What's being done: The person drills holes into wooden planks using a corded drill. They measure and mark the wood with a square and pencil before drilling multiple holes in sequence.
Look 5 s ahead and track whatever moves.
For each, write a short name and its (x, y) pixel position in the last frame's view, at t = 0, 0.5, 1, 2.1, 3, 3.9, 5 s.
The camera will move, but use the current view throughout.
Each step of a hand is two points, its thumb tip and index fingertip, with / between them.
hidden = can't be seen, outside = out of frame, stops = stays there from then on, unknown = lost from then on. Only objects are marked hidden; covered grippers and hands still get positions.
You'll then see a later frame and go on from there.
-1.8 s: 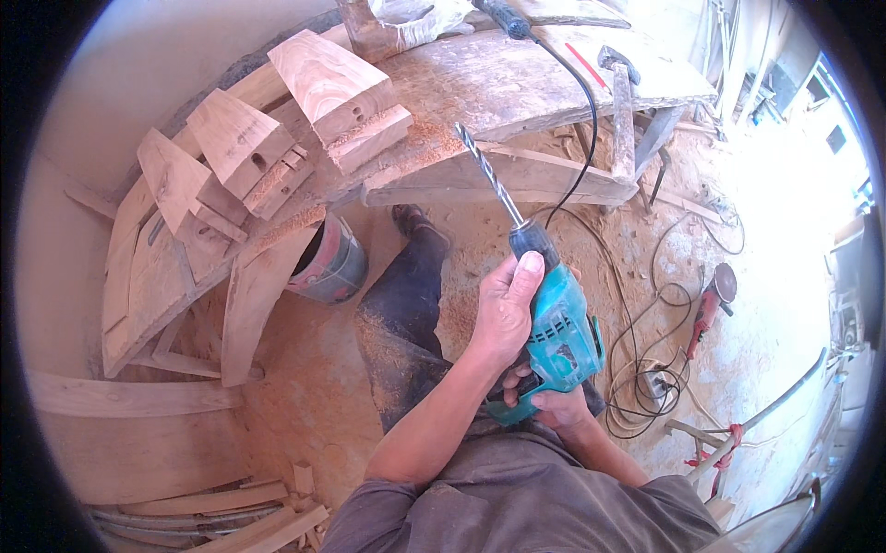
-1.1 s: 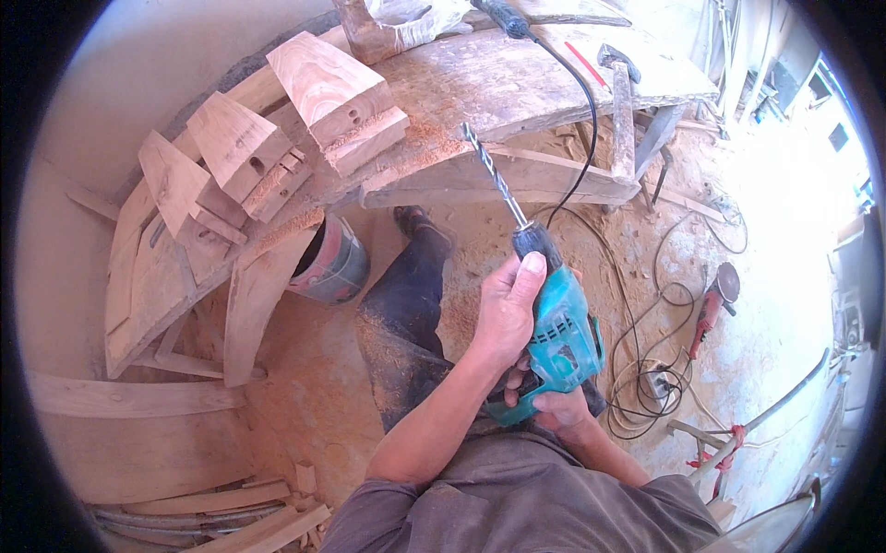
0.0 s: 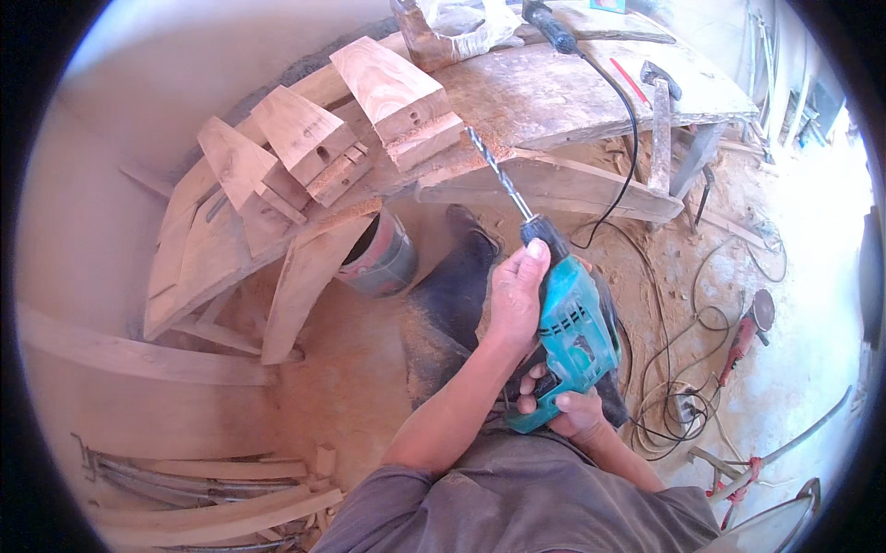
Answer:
teal corded electric drill: (569, 307) (581, 281) (541, 293) (533, 276) (526, 277) (535, 274) (546, 275)
left hand: (534, 240)/(572, 261) (392, 65)/(362, 61) (410, 62)/(387, 66) (408, 57)/(380, 64) stops
right hand: (565, 405)/(541, 368) (565, 387)/(567, 343) (540, 387)/(537, 359) (531, 376)/(529, 347) (521, 384)/(529, 359) (539, 391)/(550, 364) (557, 404)/(547, 382)

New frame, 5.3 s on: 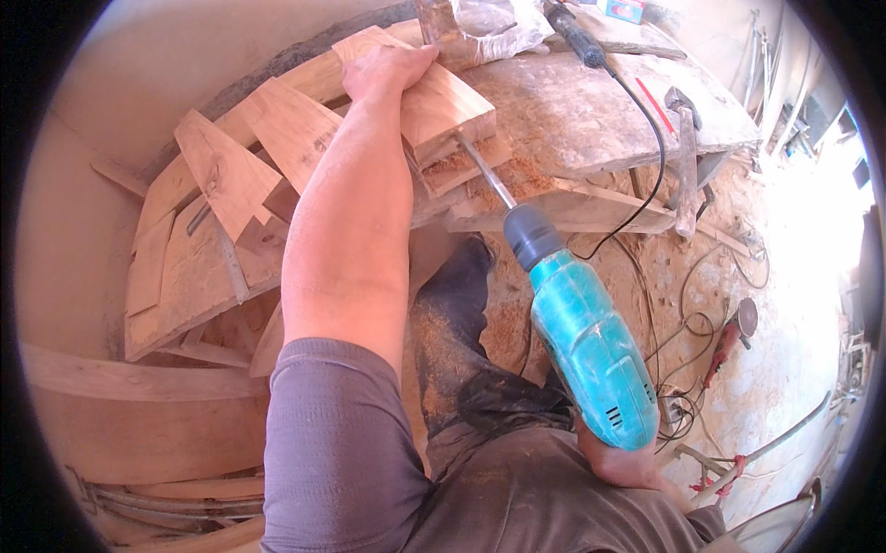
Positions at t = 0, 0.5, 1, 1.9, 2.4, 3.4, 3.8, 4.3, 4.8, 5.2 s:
teal corded electric drill: (573, 310) (566, 311) (570, 310) (572, 307) (562, 301) (561, 285) (570, 274) (558, 293) (545, 295) (540, 299)
right hand: (573, 428)/(582, 403) (569, 421)/(581, 397) (572, 424)/(581, 399) (574, 421)/(583, 398) (571, 412)/(580, 389) (596, 410)/(593, 391) (604, 407)/(617, 372) (573, 399)/(574, 387) (557, 387)/(560, 375) (549, 383)/(551, 371)

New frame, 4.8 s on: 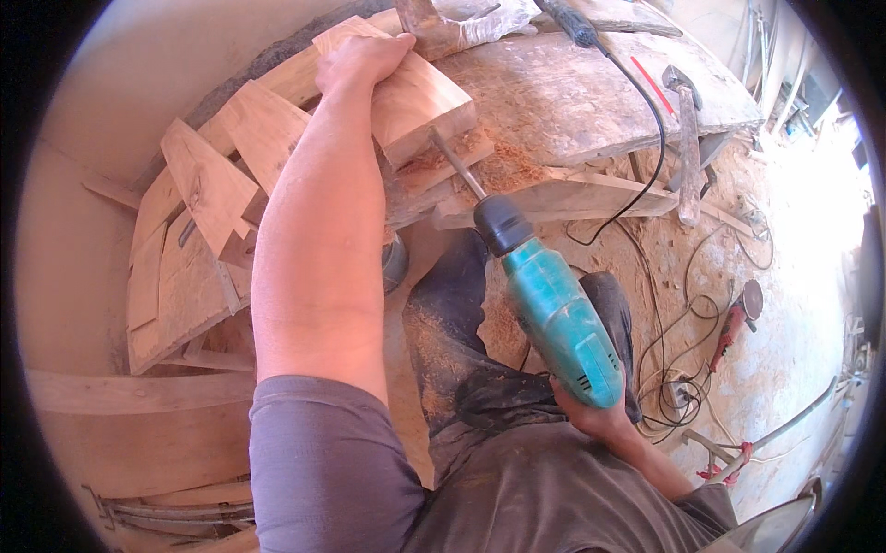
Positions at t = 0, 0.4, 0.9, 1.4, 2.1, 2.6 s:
teal corded electric drill: (543, 290) (537, 294) (544, 303) (563, 281) (569, 276) (562, 281)
right hand: (558, 386)/(560, 374) (550, 381)/(551, 369) (558, 402)/(562, 388) (574, 421)/(579, 389) (585, 424)/(604, 385) (575, 410)/(584, 384)

